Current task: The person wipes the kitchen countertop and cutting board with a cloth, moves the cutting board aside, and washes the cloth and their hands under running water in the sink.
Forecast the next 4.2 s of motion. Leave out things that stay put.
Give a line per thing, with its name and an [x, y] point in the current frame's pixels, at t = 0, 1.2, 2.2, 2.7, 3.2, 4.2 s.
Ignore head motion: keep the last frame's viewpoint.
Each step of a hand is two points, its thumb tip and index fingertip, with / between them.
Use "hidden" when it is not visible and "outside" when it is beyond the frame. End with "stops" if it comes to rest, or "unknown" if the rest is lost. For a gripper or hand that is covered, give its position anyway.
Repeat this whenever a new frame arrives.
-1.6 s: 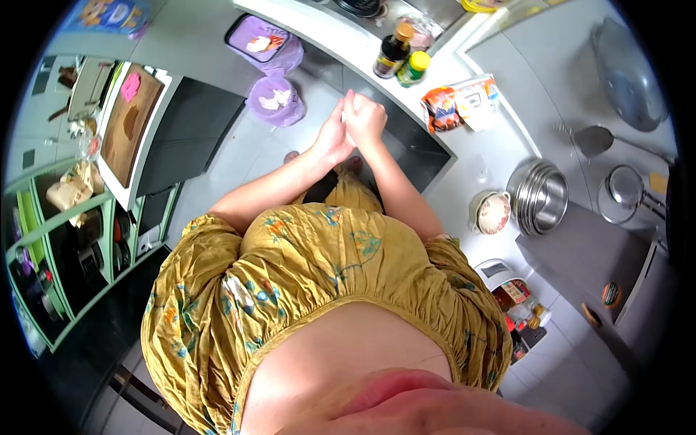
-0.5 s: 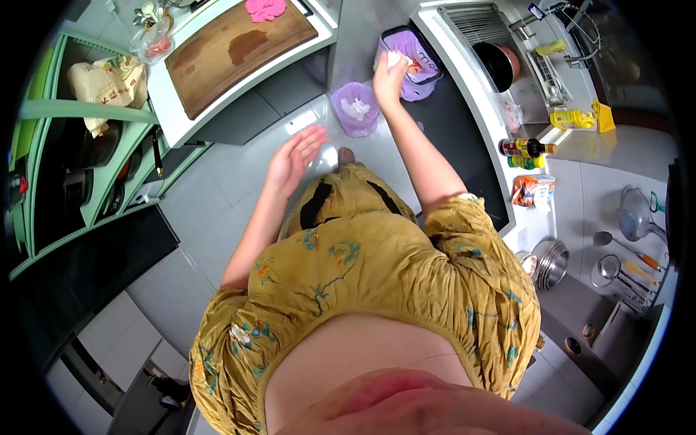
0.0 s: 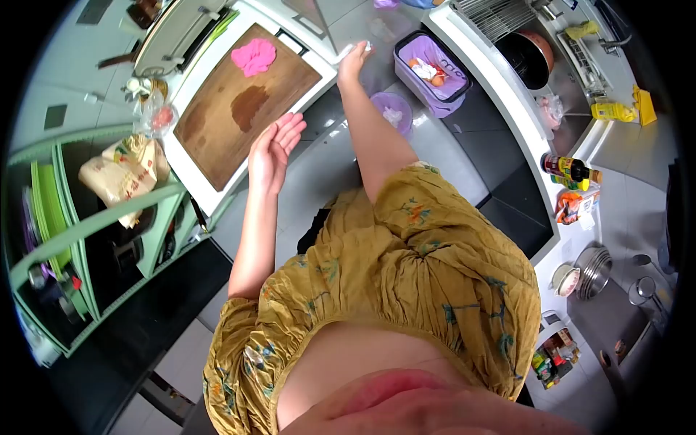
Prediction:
white paper tissue: [364, 47] [331, 48] [335, 58] [332, 54] [334, 59] [330, 48]
left hand: [272, 125]/[291, 115] outside outside outside outside outside
right hand: [364, 41]/[372, 47] [342, 50]/[353, 35] [355, 43]/[354, 41] [354, 39]/[353, 37] [350, 45]/[350, 41] [346, 39]/[348, 34]

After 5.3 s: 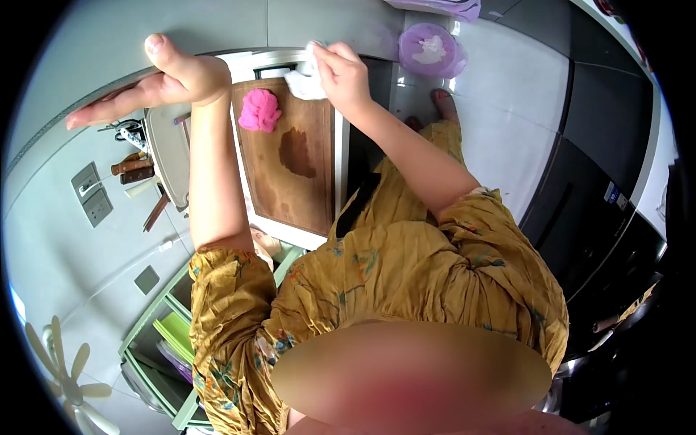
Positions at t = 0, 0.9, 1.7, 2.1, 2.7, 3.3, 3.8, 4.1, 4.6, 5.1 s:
white paper tissue: [307, 78] [308, 79] [347, 65] [334, 70] [351, 68] [350, 44] [347, 37] [347, 38] [361, 53] [364, 60]
left hand: [150, 41]/[70, 137] [155, 34]/[69, 128] [145, 44]/[66, 141] [150, 44]/[64, 137] [152, 47]/[65, 144] [151, 54]/[70, 137] [157, 44]/[73, 126] [146, 72]/[73, 134] [162, 38]/[72, 123] [155, 40]/[70, 136]
right hand: [316, 57]/[310, 47] [318, 54]/[317, 54] [353, 43]/[349, 25] [351, 48]/[345, 32] [362, 50]/[357, 43] [359, 46]/[356, 43] [356, 44]/[351, 37] [354, 43]/[350, 32] [363, 52]/[363, 41] [363, 44]/[363, 40]

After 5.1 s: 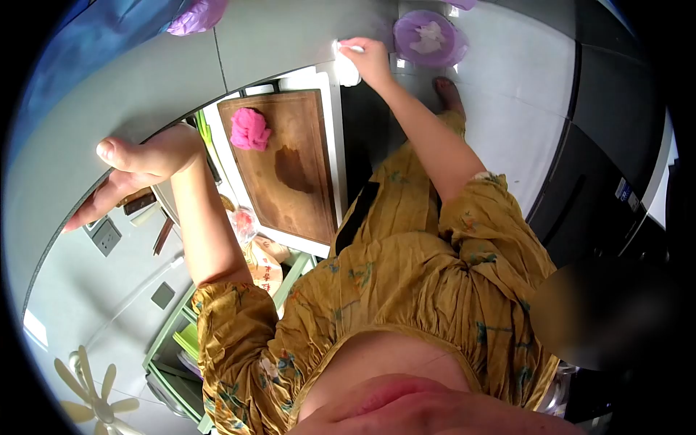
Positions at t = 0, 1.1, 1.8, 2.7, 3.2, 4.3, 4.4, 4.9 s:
white paper tissue: [346, 66] [348, 65] [348, 67] [340, 62] [328, 53] [339, 116] [337, 97] [340, 113]
left hand: [100, 139]/[62, 230] [130, 134]/[70, 204] [326, 103]/[320, 106] stops
right hand: [342, 49]/[343, 45] [341, 43]/[341, 44] [339, 44]/[340, 47] [339, 46]/[342, 43] [333, 66]/[325, 53] [339, 103]/[334, 98] [338, 87]/[333, 82] [339, 98]/[337, 93]

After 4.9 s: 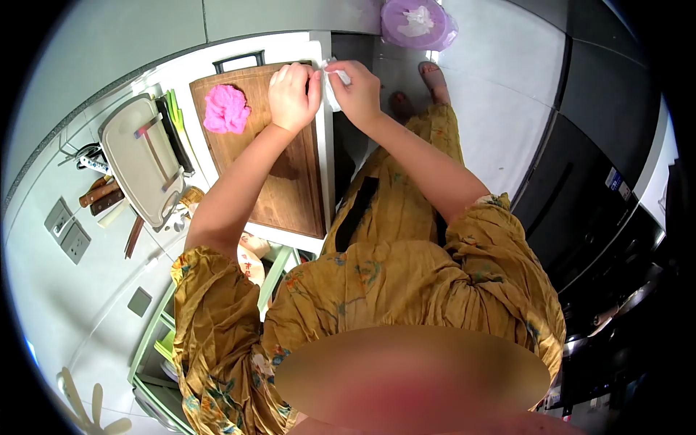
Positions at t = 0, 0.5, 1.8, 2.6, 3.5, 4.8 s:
white paper tissue: [334, 89] [340, 92] [342, 85] [319, 22] outside outside
right hand: [333, 72]/[331, 67] [334, 62]/[333, 62] [338, 60]/[332, 57] [318, 47]/[314, 22] [342, 2]/outside outside

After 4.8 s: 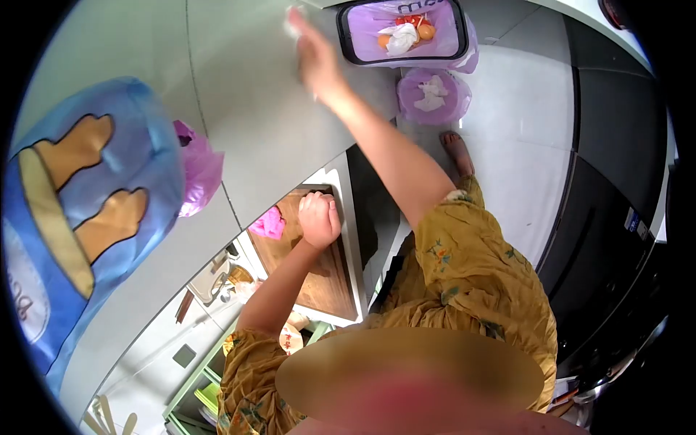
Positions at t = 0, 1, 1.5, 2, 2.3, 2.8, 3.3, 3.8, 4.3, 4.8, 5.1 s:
white paper tissue: [293, 26] [234, 15] [186, 21] outside outside outside outside [265, 52] [276, 85] [289, 122] [362, 83]
right hand: [290, 49]/[281, 21] [244, 43]/[229, 9] [205, 52]/[176, 20] outside outside unknown

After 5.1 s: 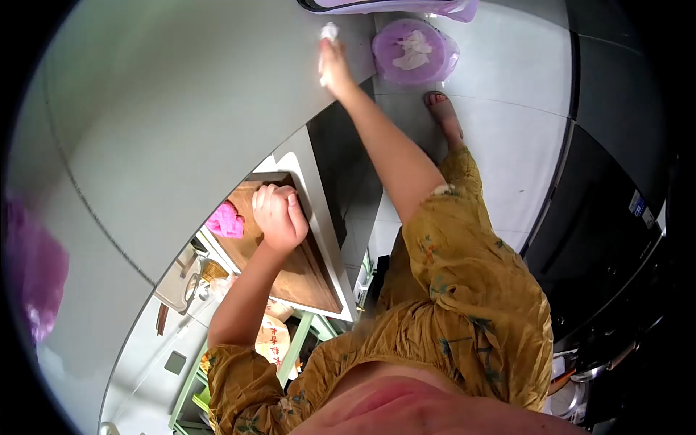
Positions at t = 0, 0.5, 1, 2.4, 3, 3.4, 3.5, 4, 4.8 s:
white paper tissue: [328, 37] [325, 27] [312, 80] hidden [123, 401] [98, 281] [139, 232] [285, 260] [310, 314]
left hand: [293, 195]/[292, 191] [292, 195]/[292, 193] [292, 194]/[292, 190] [299, 242]/[281, 235] [300, 255]/[287, 249] [300, 254]/[288, 249] [302, 255]/[290, 249] [294, 274]/[278, 256] [314, 302]/[339, 292]
right hand: [317, 45]/[323, 30] [321, 28]/[326, 12] [302, 98]/[307, 74] [117, 257]/[69, 188] [157, 378]/[120, 400] [119, 293]/[95, 282] [181, 230]/[150, 226] [285, 248]/[284, 236] [308, 294]/[325, 281]

